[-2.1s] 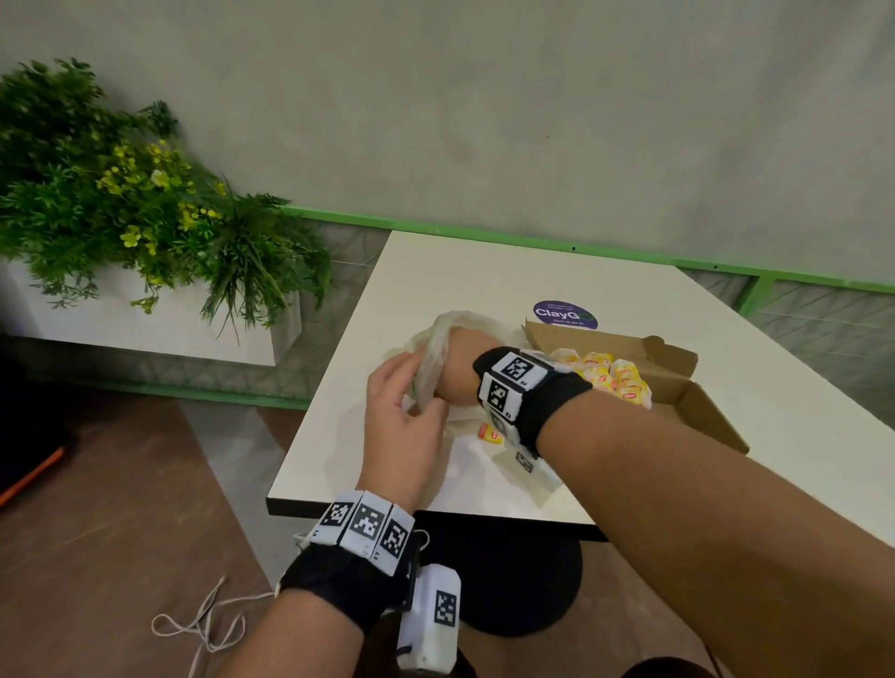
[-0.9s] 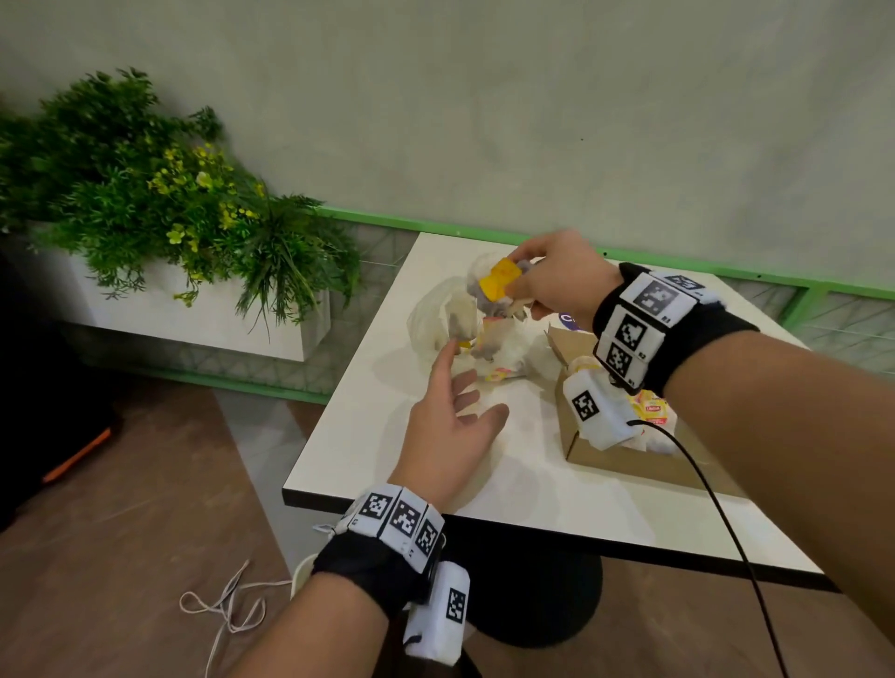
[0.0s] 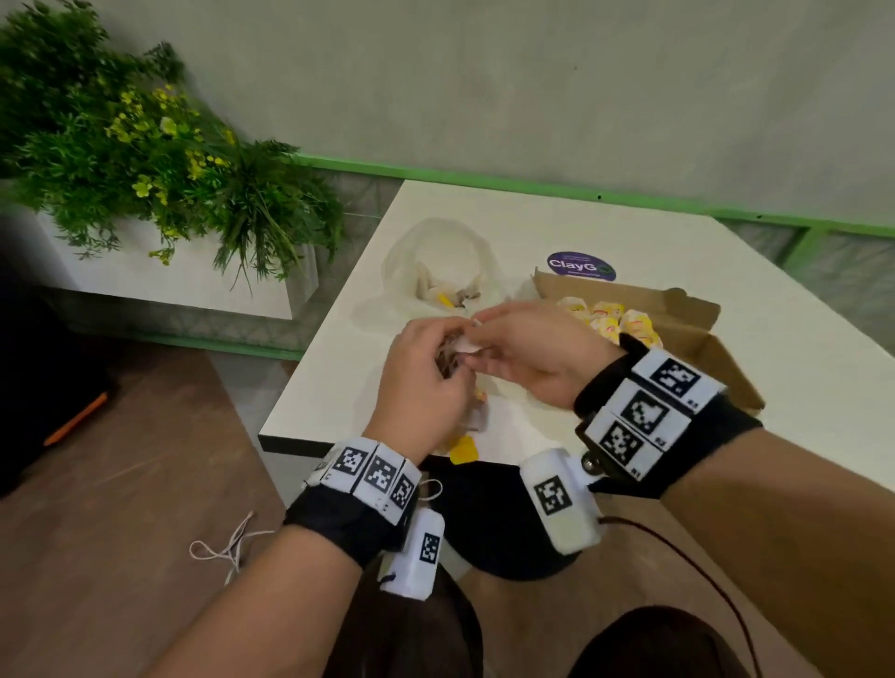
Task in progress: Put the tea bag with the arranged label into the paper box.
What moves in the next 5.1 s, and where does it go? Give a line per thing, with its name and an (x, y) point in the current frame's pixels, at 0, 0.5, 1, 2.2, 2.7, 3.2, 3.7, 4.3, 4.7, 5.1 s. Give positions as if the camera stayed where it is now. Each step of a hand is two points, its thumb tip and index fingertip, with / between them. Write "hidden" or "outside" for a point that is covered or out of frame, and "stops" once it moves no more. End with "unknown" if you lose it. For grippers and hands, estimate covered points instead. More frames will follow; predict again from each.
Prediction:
tangled bunch of tea bags: (459, 384) (449, 367) (449, 367) (510, 382) (511, 386) (520, 394) (511, 385) (508, 377) (512, 390) (500, 390)
tea bag with yellow label: hidden hidden (498, 400) (671, 363) (659, 364) (558, 394) (579, 392) (569, 399) (538, 398) (537, 400)
left hand: (467, 363)/(475, 327) (428, 321)/(424, 344) (418, 331)/(424, 307) (529, 407)/(488, 389) (502, 378)/(492, 383) (506, 369)/(502, 382) (488, 354)/(484, 367) (488, 348)/(493, 336) (501, 360)/(508, 351) (499, 375)/(506, 359)
right hand: (463, 340)/(462, 329) (465, 401)/(463, 371) (491, 394)/(475, 370) (673, 346)/(661, 329) (647, 354)/(659, 332) (521, 380)/(522, 374) (559, 378)/(555, 387) (539, 388)/(550, 390) (503, 396)/(518, 402) (505, 396)/(499, 376)

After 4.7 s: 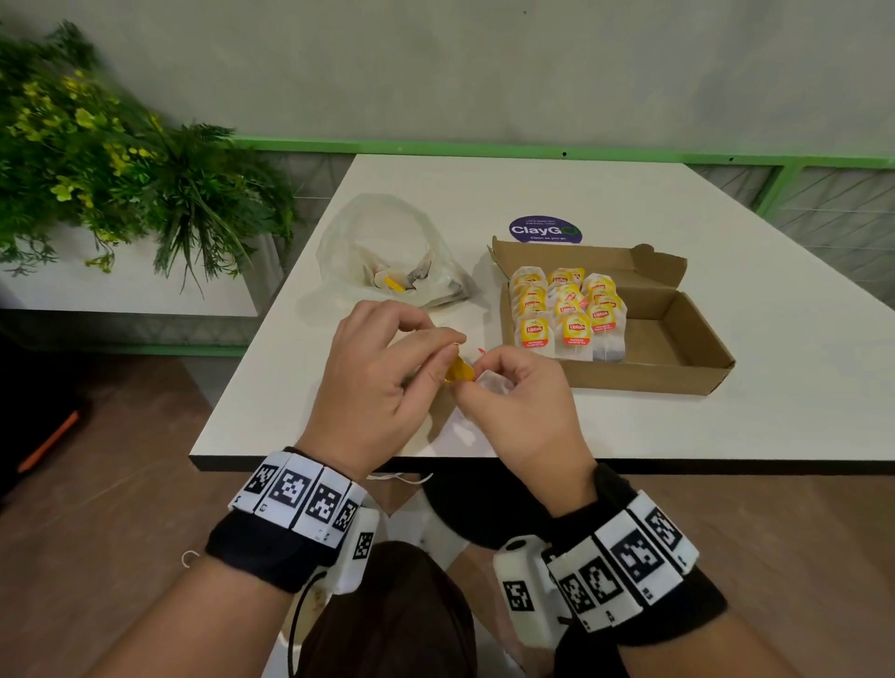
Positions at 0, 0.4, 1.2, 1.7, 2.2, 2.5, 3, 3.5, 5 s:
tangled bunch of tea bags: (445, 383) (435, 383) (426, 362) (452, 357) (393, 337) stops
tea bag with yellow label: (492, 382) (490, 385) (617, 383) (607, 338) (673, 301) (629, 394) (559, 369) (563, 374) (565, 380)
left hand: (446, 346)/(454, 335) (448, 362)/(455, 343) (398, 328)/(403, 317) (442, 350)/(435, 317) (503, 394)/(497, 383) (476, 377)/(490, 375) (470, 370)/(489, 363) (460, 357)/(471, 344) (472, 386)/(482, 347)
right hand: (455, 383)/(471, 389) (456, 384)/(447, 363) (610, 334)/(604, 319) (579, 313)/(566, 287) (656, 262)/(648, 272) (608, 337)/(590, 350) (492, 367)/(537, 370) (504, 384)/(548, 382) (526, 366)/(568, 378)

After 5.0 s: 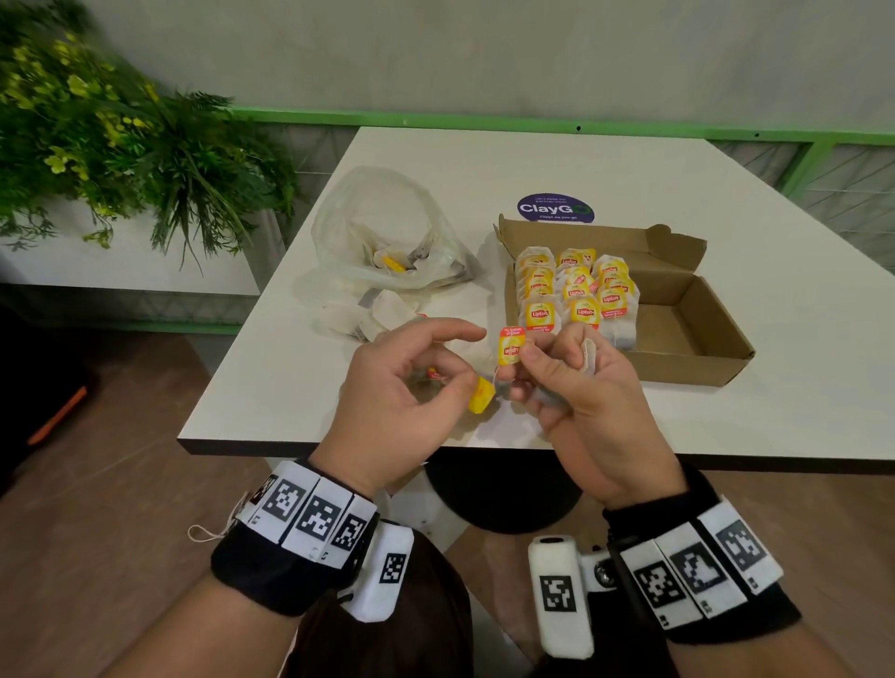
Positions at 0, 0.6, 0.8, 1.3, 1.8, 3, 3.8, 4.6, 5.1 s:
tea bag with yellow label: (571, 369) (562, 367) (572, 373) (575, 390) (524, 338) (549, 347) (552, 449) (567, 430) (541, 392)
left hand: (471, 374)/(482, 333) (458, 337)/(467, 340) (443, 332)/(459, 341) (457, 343)/(452, 288) (512, 381)/(498, 388) (565, 409)/(567, 362) (504, 365)/(526, 340) (546, 395)/(549, 389) (543, 395)/(525, 314)
right hand: (529, 354)/(574, 367) (506, 349)/(557, 365) (530, 346)/(579, 367) (586, 352)/(574, 356) (518, 319)/(513, 312) (535, 336)/(531, 328) (543, 439)/(525, 446) (547, 390)/(521, 395) (564, 391)/(549, 387)

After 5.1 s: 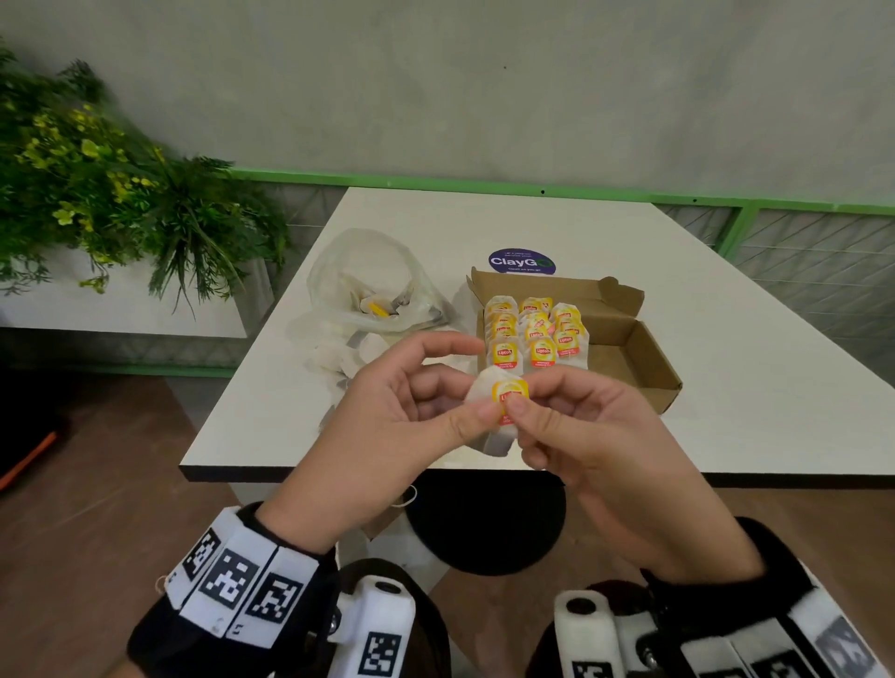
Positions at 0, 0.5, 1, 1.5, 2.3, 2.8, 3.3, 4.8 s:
tea bag with yellow label: (496, 411) (489, 409) (501, 408) (499, 410) (579, 338) (576, 362) (567, 360) (563, 359)
tea bag with yellow label: hidden hidden hidden hidden (455, 385) (455, 385) (455, 385) (463, 367)
left hand: (497, 412)/(484, 350) (493, 418)/(472, 351) (497, 431)/(492, 407) (484, 425)/(490, 428) (435, 379)/(438, 367) (366, 367)/(373, 358) (363, 392)/(376, 365) (467, 383)/(459, 353)
right hand: (514, 409)/(504, 408) (502, 409)/(500, 406) (511, 412)/(516, 417) (505, 415)/(512, 415) (582, 329)/(595, 330) (572, 363)/(577, 355) (577, 381)/(589, 371) (486, 386)/(477, 382)

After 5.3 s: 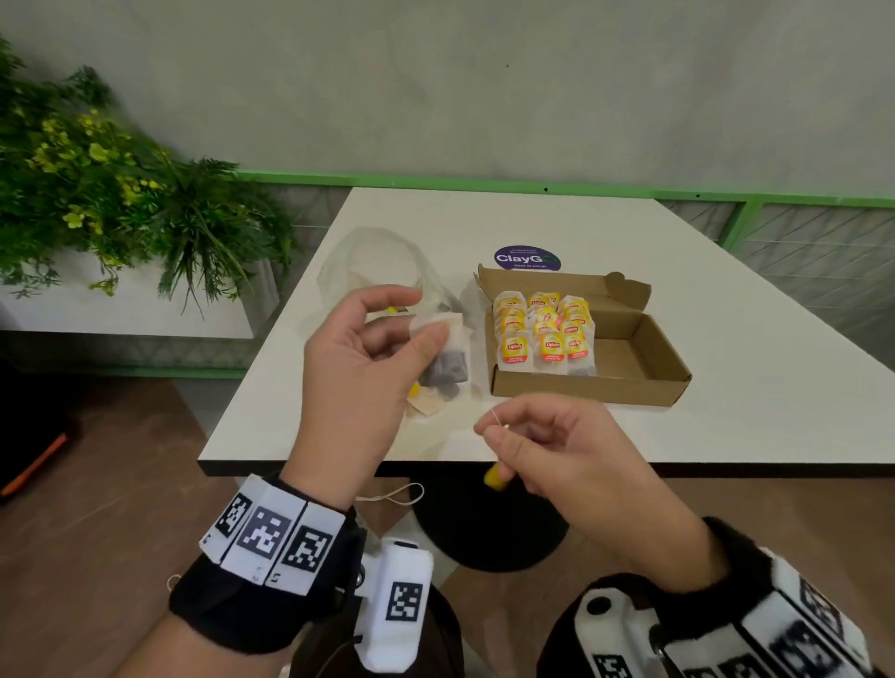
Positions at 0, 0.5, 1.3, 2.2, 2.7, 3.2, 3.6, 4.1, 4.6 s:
tea bag with yellow label: (441, 351) (481, 420) (451, 352) (490, 462) (496, 466) (498, 458) (501, 430) (498, 427) (511, 422)
left hand: (440, 330)/(420, 301) (480, 411)/(487, 375) (445, 335)/(443, 319) (525, 470)/(513, 374) (501, 450)/(527, 378) (505, 435)/(509, 344) (526, 439)/(489, 348) (524, 439)/(524, 429) (501, 430)/(520, 415)
right hand: (487, 432)/(477, 434) (554, 340)/(542, 358) (478, 452)/(450, 412) (503, 428)/(501, 402) (513, 410)/(502, 385) (505, 436)/(502, 417) (516, 417)/(515, 394) (532, 400)/(524, 384) (532, 404)/(536, 399)

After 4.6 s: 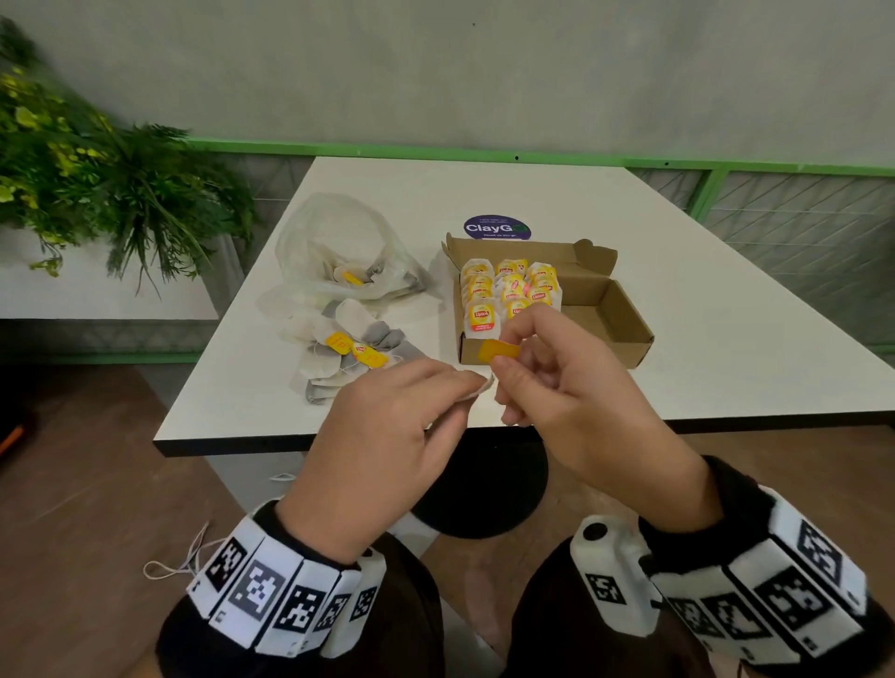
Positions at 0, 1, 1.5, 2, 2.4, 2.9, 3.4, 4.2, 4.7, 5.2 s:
tea bag with yellow label: (475, 387) (472, 382) (478, 374) (482, 372) (479, 381) (554, 299) (554, 323) (556, 324) (553, 313) (552, 314)
left hand: (465, 395)/(484, 379) (457, 379)/(444, 335) (494, 388)/(480, 363) (479, 381)/(484, 376) (473, 368)/(477, 370) (410, 338)/(413, 328) (358, 337)/(364, 331) (366, 337)/(375, 331) (589, 366)/(569, 348) (588, 366)/(571, 349)
right hand: (495, 367)/(498, 362) (488, 359)/(494, 350) (498, 355)/(507, 342) (494, 353)/(499, 335) (489, 361)/(488, 343) (554, 286)/(553, 268) (549, 320)/(544, 304) (558, 343)/(563, 324) (552, 330)/(560, 315) (548, 327)/(554, 309)

